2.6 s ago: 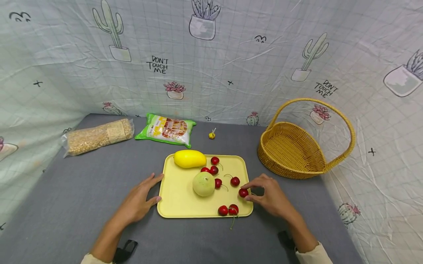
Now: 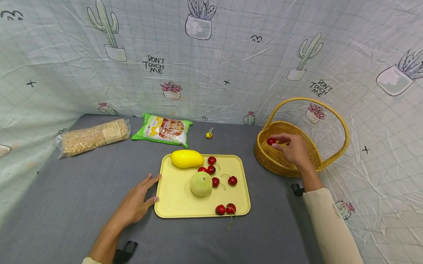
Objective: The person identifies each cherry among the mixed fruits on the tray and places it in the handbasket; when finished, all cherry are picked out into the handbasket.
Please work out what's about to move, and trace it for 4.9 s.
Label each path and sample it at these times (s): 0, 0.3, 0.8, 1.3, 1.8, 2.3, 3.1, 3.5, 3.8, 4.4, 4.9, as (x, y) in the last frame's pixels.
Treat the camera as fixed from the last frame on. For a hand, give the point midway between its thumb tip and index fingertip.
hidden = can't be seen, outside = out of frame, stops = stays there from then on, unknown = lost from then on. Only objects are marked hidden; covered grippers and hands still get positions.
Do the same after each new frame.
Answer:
dark red cherry: (271, 142) (269, 142) (268, 146) (266, 146) stops
dark red cherry: (233, 180) (233, 180) (233, 180) (233, 180) (233, 180) (233, 180) (233, 180) (233, 180) (233, 180) (232, 181) (238, 170)
right hand: (271, 142) (270, 142) (268, 146) (266, 147) (267, 145) (267, 143) (248, 162) (238, 175) (233, 180) (231, 183) (237, 172)

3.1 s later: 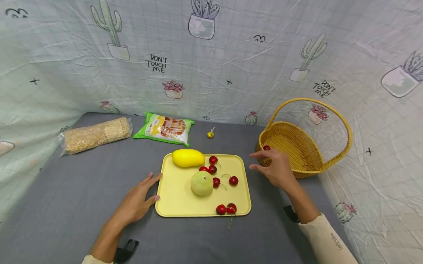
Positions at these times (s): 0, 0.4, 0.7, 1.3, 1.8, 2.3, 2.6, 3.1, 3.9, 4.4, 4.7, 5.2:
dark red cherry: (233, 180) (233, 180) (233, 180) (234, 181) (239, 171) (253, 158) (259, 155) (267, 150) (275, 145) (279, 145) (280, 147) (279, 150)
right hand: (249, 163) (239, 175) (234, 181) (232, 183) (239, 172) (252, 161) (259, 156) (268, 151) (275, 146) (279, 146) (280, 147) (280, 150)

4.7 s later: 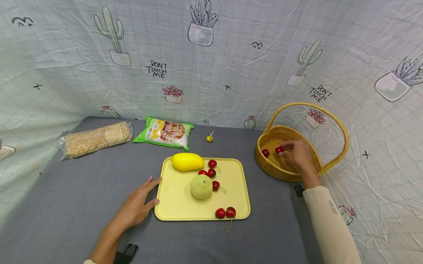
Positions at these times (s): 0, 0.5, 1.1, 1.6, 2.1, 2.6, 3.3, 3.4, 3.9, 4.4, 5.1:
red cherry: (220, 213) (220, 213) (220, 213) (220, 213) (220, 213) (220, 213) (220, 213) (220, 213) (220, 213) (219, 212) (221, 200)
right hand: (279, 150) (278, 153) (278, 152) (279, 147) (268, 149) (253, 164) (233, 194) (230, 197) (221, 212) (217, 215) (221, 203)

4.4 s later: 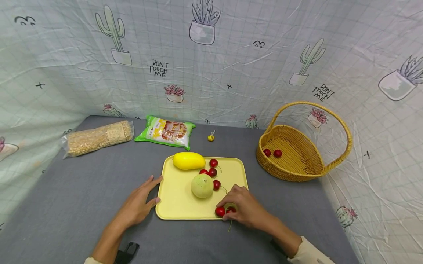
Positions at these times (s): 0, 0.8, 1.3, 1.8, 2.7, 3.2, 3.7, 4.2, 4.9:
red cherry: (219, 211) (222, 199) (231, 188) (242, 178) (266, 161) (279, 154) (285, 150) stops
right hand: (218, 215) (222, 202) (230, 191) (242, 181) (266, 163) (278, 156) (286, 150) stops

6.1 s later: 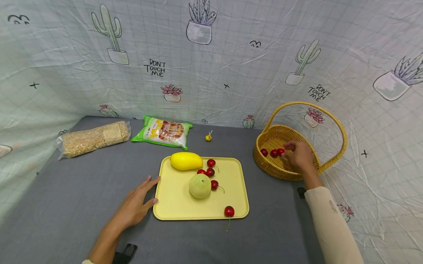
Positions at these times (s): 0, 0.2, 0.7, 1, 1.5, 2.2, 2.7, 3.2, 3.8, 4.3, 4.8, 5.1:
red cherry with long stem: (229, 211) (229, 211) (229, 211) (229, 211) (229, 211) (229, 211) (229, 211) (226, 211) (223, 203) (226, 194) (234, 184) (240, 179)
right hand: (283, 150) (283, 148) (278, 145) (268, 149) (250, 167) (235, 196) (229, 210) (225, 214) (223, 206) (226, 196) (234, 186) (240, 181)

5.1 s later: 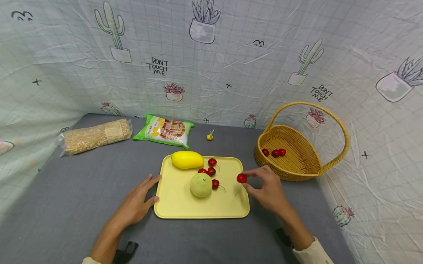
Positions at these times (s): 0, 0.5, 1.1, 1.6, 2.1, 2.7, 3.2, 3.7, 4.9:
red cherry with long stem: (241, 178) (250, 172) (263, 165) (275, 160) (285, 155) (290, 153) (285, 155) (282, 156) (282, 159)
right hand: (242, 181) (250, 173) (264, 166) (277, 160) (285, 156) (290, 154) (286, 156) (283, 157) (283, 150)

